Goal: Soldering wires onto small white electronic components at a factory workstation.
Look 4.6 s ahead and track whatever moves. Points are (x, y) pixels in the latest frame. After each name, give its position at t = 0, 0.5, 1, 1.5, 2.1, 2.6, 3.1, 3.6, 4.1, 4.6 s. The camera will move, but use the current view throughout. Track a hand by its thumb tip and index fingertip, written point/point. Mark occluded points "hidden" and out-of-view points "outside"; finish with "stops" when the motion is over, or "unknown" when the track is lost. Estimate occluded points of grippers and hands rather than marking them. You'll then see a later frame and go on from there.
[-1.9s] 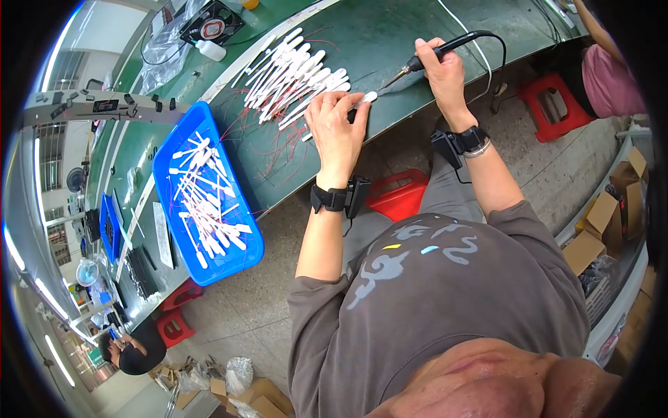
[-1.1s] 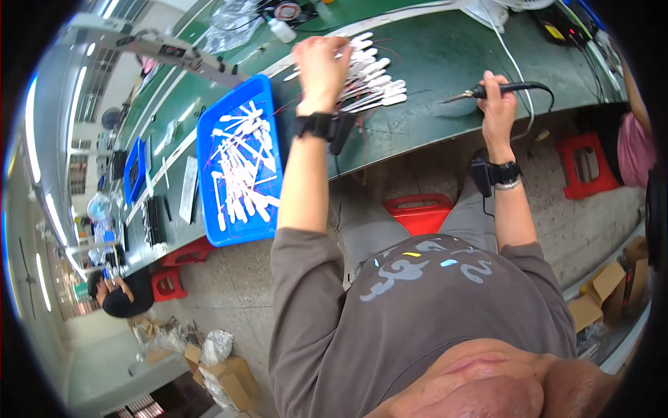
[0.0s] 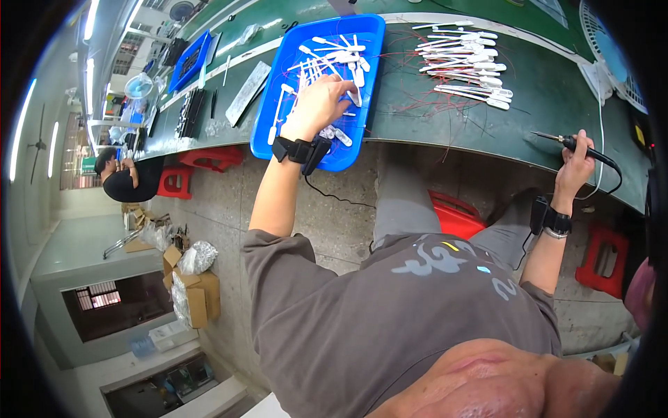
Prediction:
black soldering iron: (575, 144) (576, 146) (576, 146) (573, 145) (571, 145) (572, 147) (565, 139) (564, 138) (563, 138) (572, 143)
white stick component with red wires: hidden (304, 117) (309, 120) (256, 104) (459, 72) (487, 121) stops
left hand: (348, 103)/(353, 98) (287, 118)/(284, 115) (308, 130)/(300, 131) (256, 105)/(255, 102) (470, 87)/(473, 77) (506, 135)/(508, 114) (504, 133)/(504, 124) (505, 134)/(505, 124) unknown
right hand: (583, 133)/(577, 138) (585, 134)/(578, 137) (585, 134)/(578, 138) (581, 134)/(575, 138) (580, 133)/(573, 139) (578, 134)/(571, 142) (569, 124)/(562, 137) (567, 123)/(561, 137) (566, 122)/(561, 136) (579, 132)/(572, 140)

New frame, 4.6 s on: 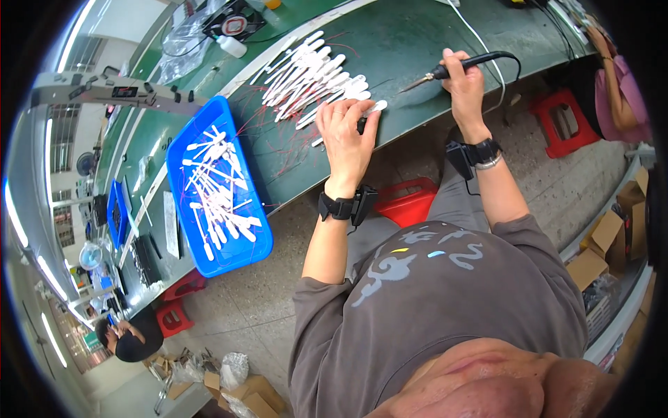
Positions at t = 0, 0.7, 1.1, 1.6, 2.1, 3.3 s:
white stick component with red wires: (352, 123) (311, 86) hidden hidden hidden hidden
white stick component with red wires: hidden hidden (201, 229) (212, 213) (178, 178) (353, 126)
left hand: (372, 113)/(365, 105) (336, 82)/(331, 78) (251, 181)/(246, 176) (221, 225)/(215, 225) (171, 211)/(173, 192) (382, 112)/(376, 93)

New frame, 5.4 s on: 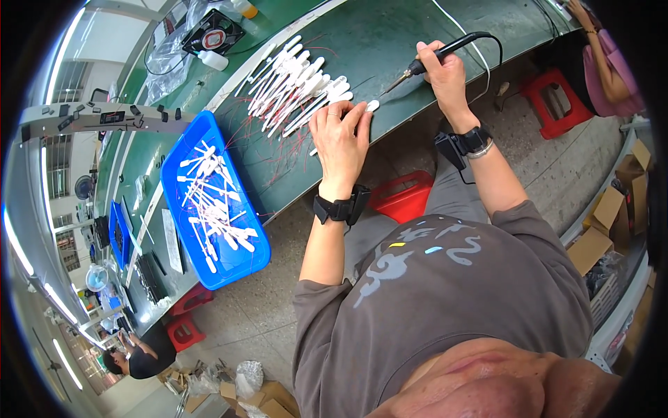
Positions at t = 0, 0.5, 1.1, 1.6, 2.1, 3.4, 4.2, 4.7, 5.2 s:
white stick component with red wires: hidden (344, 127) (287, 123) (270, 113) (277, 105) (339, 126) (339, 127) (337, 126) (313, 118)

